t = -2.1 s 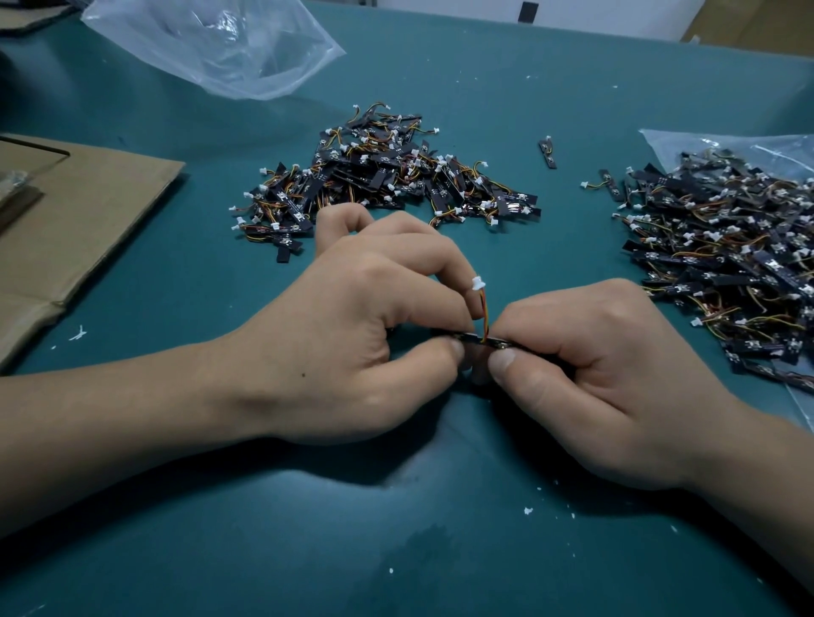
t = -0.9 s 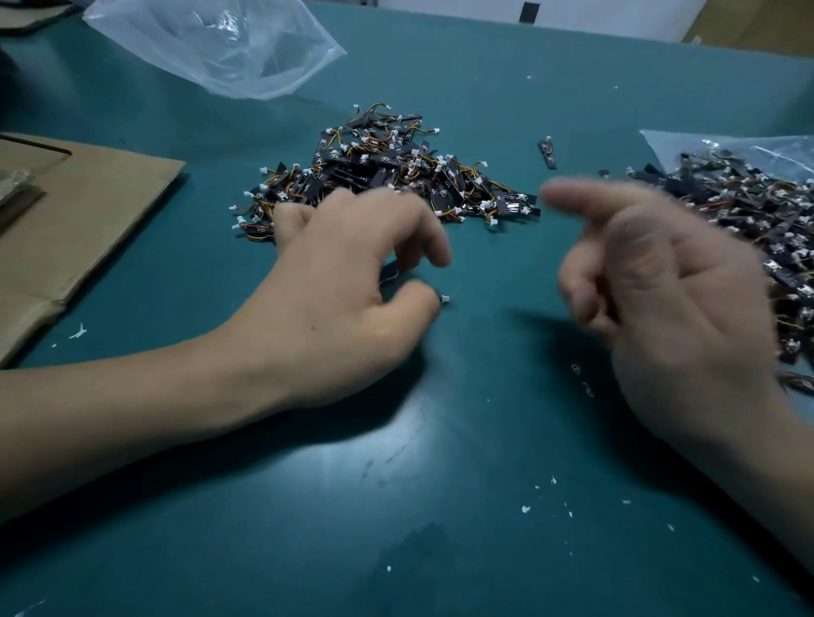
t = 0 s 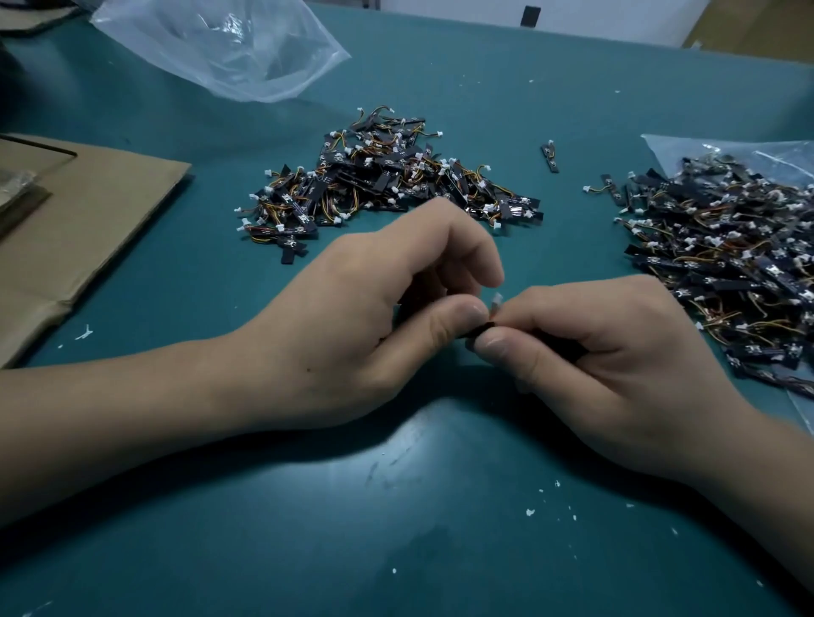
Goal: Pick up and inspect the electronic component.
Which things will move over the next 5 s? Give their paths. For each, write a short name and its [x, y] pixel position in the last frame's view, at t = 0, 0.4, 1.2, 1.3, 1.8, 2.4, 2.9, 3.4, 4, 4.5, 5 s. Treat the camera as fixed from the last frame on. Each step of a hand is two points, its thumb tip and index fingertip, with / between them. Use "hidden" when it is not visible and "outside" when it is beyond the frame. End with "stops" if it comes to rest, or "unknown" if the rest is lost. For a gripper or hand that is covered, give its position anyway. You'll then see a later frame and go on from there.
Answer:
small black circuit strip with wired plug: [483, 328] [490, 311] [485, 294] [495, 291] [496, 294] [501, 304] [482, 330] hidden hidden hidden hidden
small black circuit strip with wired plug: hidden hidden hidden hidden hidden hidden hidden hidden [474, 306] [489, 301] [496, 350]
left hand: [484, 298]/[490, 278] [473, 282]/[482, 274] [487, 287]/[480, 246] [475, 282]/[466, 281] [482, 282]/[468, 285] [483, 280]/[470, 277] [476, 285]/[487, 269] [397, 274]/[444, 216] [454, 284]/[498, 249] [480, 306]/[496, 288] [512, 336]/[493, 348]
right hand: [476, 329]/[476, 341] [495, 311]/[493, 339] [517, 298]/[525, 308] [521, 297]/[529, 308] [517, 300]/[522, 305] [531, 287]/[498, 328] [497, 322]/[535, 375] [497, 313]/[461, 321] [480, 314]/[496, 339] [512, 289]/[560, 347] [476, 359]/[555, 399]

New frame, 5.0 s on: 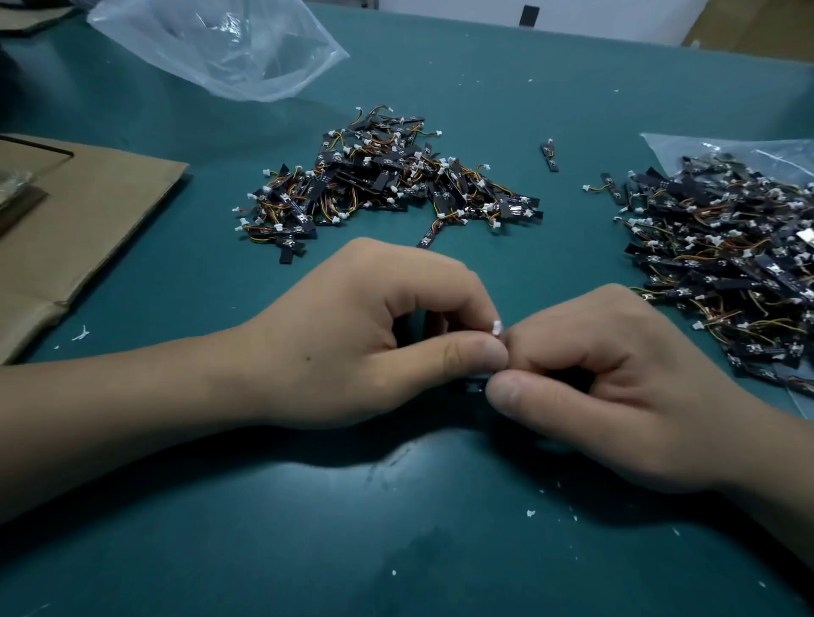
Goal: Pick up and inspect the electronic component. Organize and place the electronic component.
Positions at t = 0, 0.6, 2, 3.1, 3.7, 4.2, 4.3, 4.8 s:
small black circuit strip with wired plug: [496, 350] [496, 325] [492, 341] hidden hidden hidden hidden hidden
small black circuit strip with wired plug: [430, 235] [430, 235] [430, 235] [457, 305] [489, 282] [489, 289] [488, 291] [482, 296]
left hand: [512, 336]/[493, 348] [475, 317]/[449, 363] [470, 320]/[420, 362] [443, 301]/[477, 291] [470, 279]/[472, 308] [469, 289]/[463, 333] [468, 285]/[463, 336] [451, 288]/[402, 331]
right hand: [475, 359]/[556, 400] [518, 326]/[517, 365] [500, 337]/[516, 385] [493, 309]/[488, 282] [505, 282]/[495, 306] [509, 294]/[503, 292] [500, 303]/[497, 298] [509, 295]/[500, 294]

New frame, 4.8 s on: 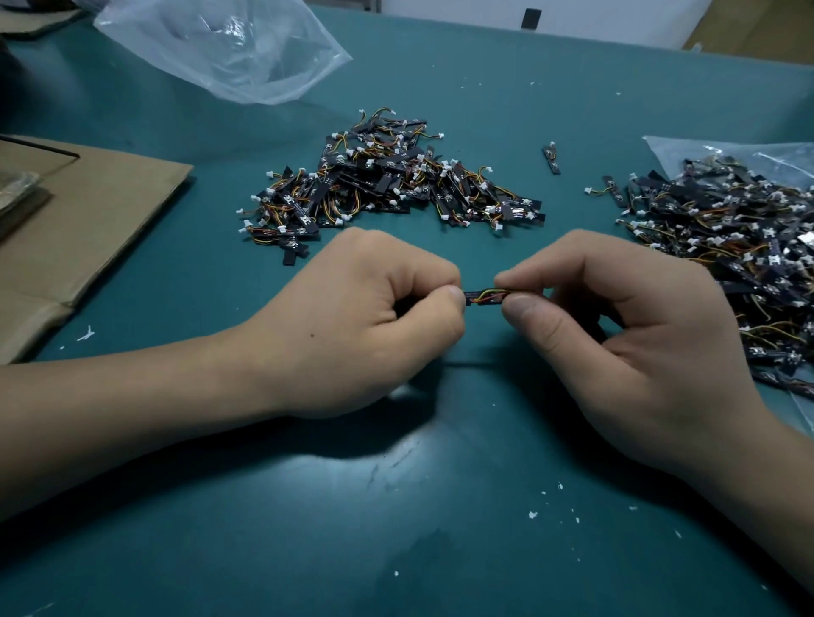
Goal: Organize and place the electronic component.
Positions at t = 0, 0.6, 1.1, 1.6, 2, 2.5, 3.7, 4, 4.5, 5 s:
small black circuit strip with wired plug: [485, 298] [494, 330] [493, 317] [494, 321] [494, 322] [497, 324] hidden hidden hidden hidden
left hand: [453, 289]/[405, 332] [486, 314]/[445, 346] [465, 305]/[463, 346] [468, 311]/[460, 344] [469, 309]/[460, 336] [475, 301]/[464, 327] [454, 300]/[439, 248] [461, 319]/[469, 259] [447, 308]/[486, 287] [465, 321]/[518, 236]
right hand: [511, 296]/[503, 295] [509, 308]/[524, 331] [504, 317]/[518, 362] [515, 322]/[524, 368] [509, 318]/[521, 364] [508, 323]/[525, 368] [492, 329]/[471, 338] [489, 332]/[468, 344] [499, 313]/[487, 313] [487, 323]/[481, 321]

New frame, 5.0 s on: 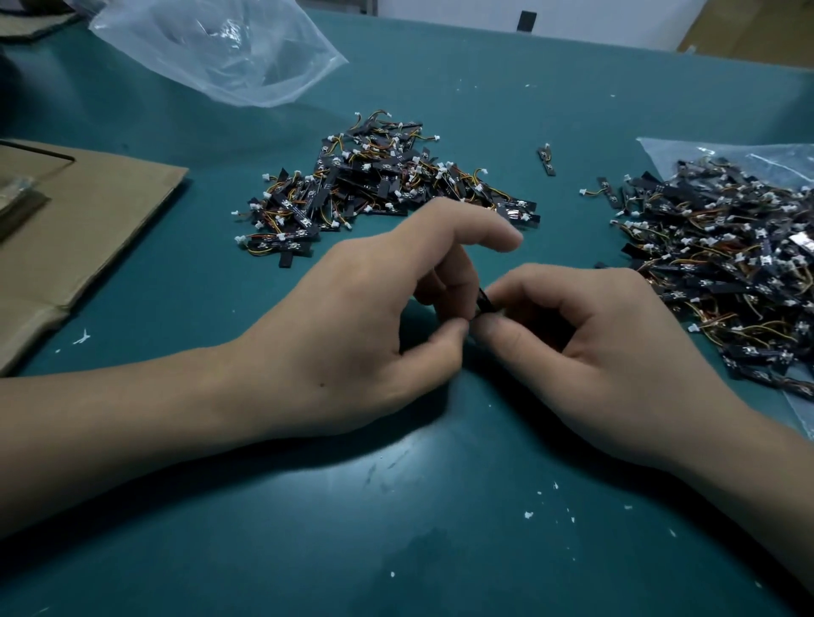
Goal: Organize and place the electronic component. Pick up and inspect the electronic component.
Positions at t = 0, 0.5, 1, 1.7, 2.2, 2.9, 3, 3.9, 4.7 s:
small black circuit strip with wired plug: [486, 303] [480, 289] [487, 302] [488, 285] [486, 295] [491, 317] [493, 319] [487, 319] [485, 314]
left hand: [460, 322]/[511, 237] [453, 311]/[487, 248] [497, 303]/[491, 307] [475, 285]/[487, 274] [463, 297]/[459, 322] [463, 307]/[463, 338] [467, 312]/[466, 343] [464, 302]/[462, 331] [465, 292]/[457, 325]
right hand: [481, 324]/[475, 321] [475, 313]/[492, 329] [480, 316]/[501, 323] [503, 287]/[499, 318] [507, 297]/[508, 340] [507, 315]/[521, 365] [520, 315]/[526, 366] [504, 317]/[510, 368] [501, 313]/[513, 365]

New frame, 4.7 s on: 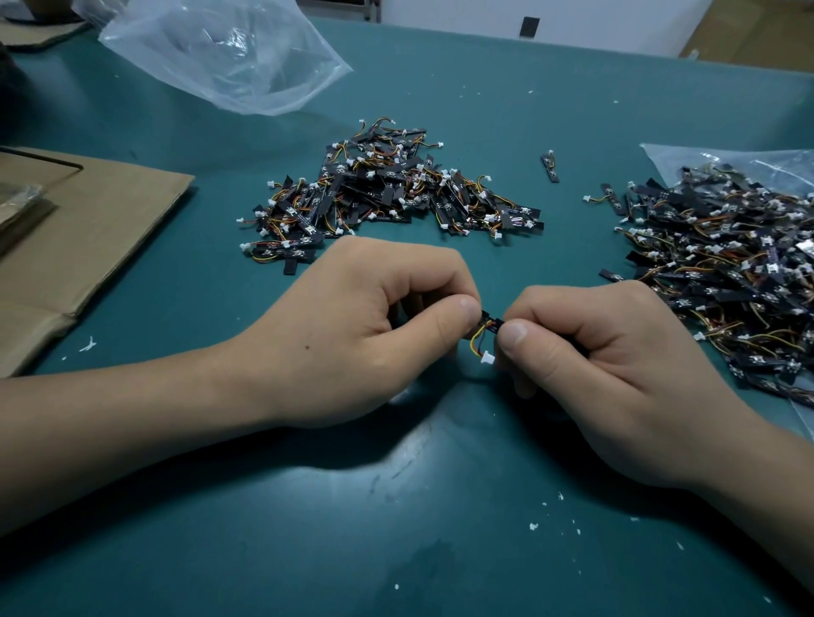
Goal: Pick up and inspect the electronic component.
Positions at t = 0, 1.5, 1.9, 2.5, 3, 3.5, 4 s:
bunch of black wired circuit strips: [490, 211] [490, 211] [483, 209] [443, 278] [435, 288] stops
small black circuit strip with wired plug: hidden hidden hidden hidden [457, 304] [492, 308] [483, 309]
left hand: [471, 301]/[463, 334] [465, 336]/[485, 289] [445, 313]/[454, 267] [439, 326]/[454, 195] [446, 307]/[452, 265] [478, 283]/[468, 304] [459, 299]/[450, 325]
right hand: [507, 322]/[519, 374] [520, 295]/[501, 247] [484, 257]/[492, 192] [462, 313]/[454, 276] [469, 294]/[478, 301] [507, 306]/[516, 328] [501, 307]/[501, 344]

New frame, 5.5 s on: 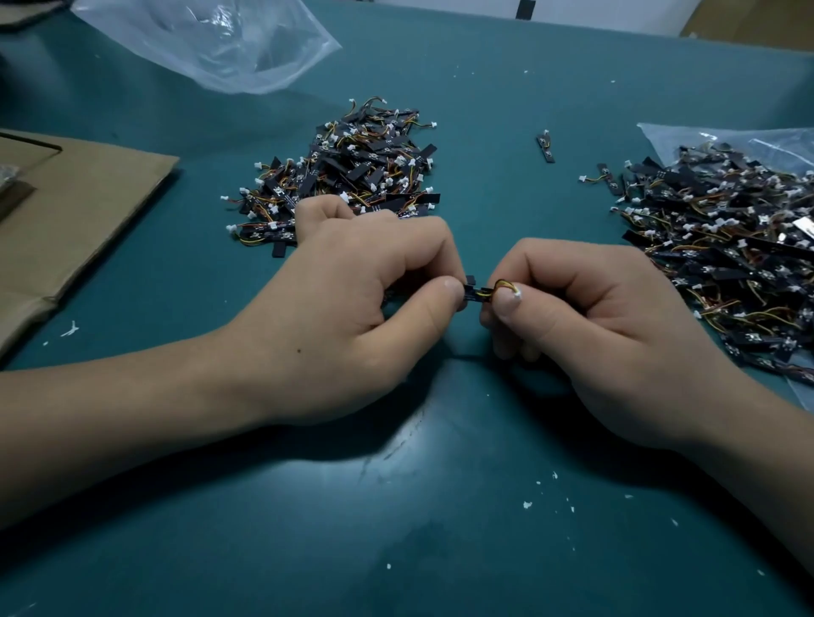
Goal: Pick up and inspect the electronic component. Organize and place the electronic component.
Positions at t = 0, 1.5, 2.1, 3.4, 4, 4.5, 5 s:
small black circuit strip with wired plug: hidden [454, 293] [483, 259] [474, 289] [470, 295] [473, 311] [505, 243]
left hand: [458, 277]/[454, 302] [444, 293]/[463, 259] [472, 256]/[477, 244] [466, 276]/[447, 291] [464, 279]/[447, 296] [467, 292]/[448, 308] [453, 246]/[476, 210]
right hand: [495, 290]/[496, 328] [465, 290]/[474, 297] [500, 251]/[502, 265] [493, 290]/[487, 328] [488, 294]/[479, 331] [488, 305]/[520, 355] [520, 256]/[561, 322]

